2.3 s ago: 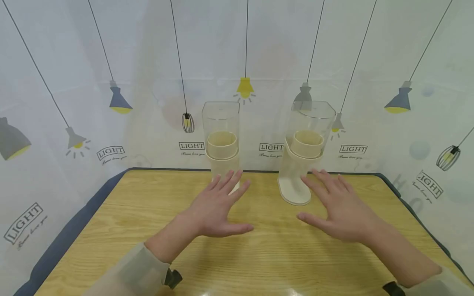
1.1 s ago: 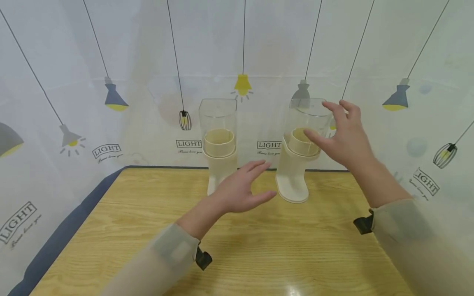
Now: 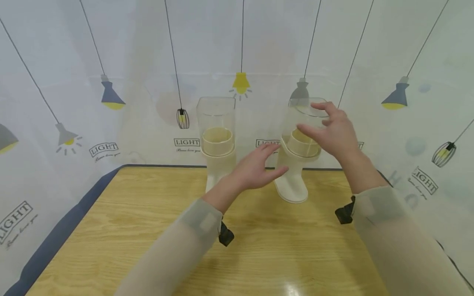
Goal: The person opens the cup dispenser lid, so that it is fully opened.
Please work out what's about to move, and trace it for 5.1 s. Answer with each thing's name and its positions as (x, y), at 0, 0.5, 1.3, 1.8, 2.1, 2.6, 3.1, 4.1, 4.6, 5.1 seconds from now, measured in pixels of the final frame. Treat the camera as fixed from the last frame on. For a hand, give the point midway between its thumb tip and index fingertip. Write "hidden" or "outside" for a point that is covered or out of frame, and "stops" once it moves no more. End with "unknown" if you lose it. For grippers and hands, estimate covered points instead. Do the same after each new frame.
left hand: (281, 156) (279, 146) (295, 143) (300, 145) stops
right hand: (301, 117) (307, 121) (311, 123) (314, 124) (312, 124) (311, 122) (312, 118) (312, 117) (311, 116) (308, 115)

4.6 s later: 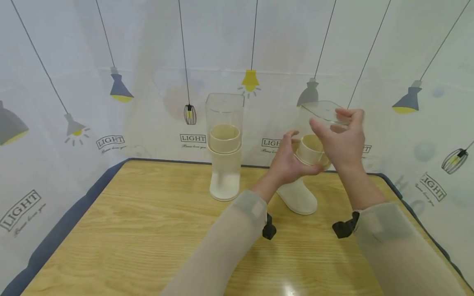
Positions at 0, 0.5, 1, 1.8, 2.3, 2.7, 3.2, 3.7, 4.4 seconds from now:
clear plastic dispenser lid: (317, 131) (317, 131) (318, 130) (328, 120) (356, 113) (390, 117) (400, 143) (393, 166) (380, 181)
right hand: (321, 117) (318, 115) (319, 116) (336, 106) (361, 101) (391, 105) (404, 128) (397, 152) (383, 170)

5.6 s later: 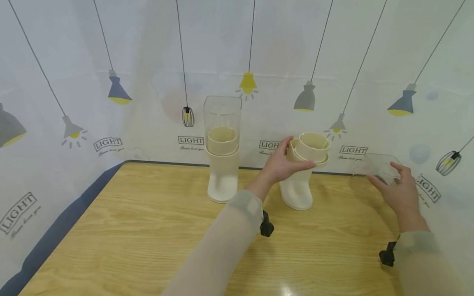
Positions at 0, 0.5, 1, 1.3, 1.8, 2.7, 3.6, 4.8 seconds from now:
left hand: (301, 149) (297, 149) (288, 164) (280, 175) (247, 187) (205, 167) (212, 137) (221, 144)
right hand: (376, 168) (380, 165) (377, 166) (355, 176) (313, 191) (259, 156) (234, 116) (228, 125)

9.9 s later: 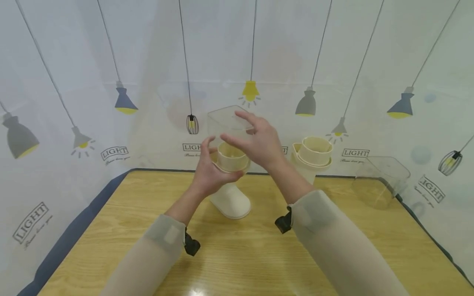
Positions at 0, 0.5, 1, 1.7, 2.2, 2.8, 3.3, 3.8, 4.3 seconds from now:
clear plastic dispenser lid: (230, 136) (231, 135) (232, 134) (256, 117) (297, 122) (383, 135) (400, 168) (397, 203) (401, 210)
left hand: (229, 154) (229, 154) (229, 154) (220, 154) (224, 155) (220, 155) (219, 153) stops
right hand: (231, 125) (232, 123) (234, 123) (262, 110) (305, 111) (387, 125) (401, 155) (398, 184) (406, 192)

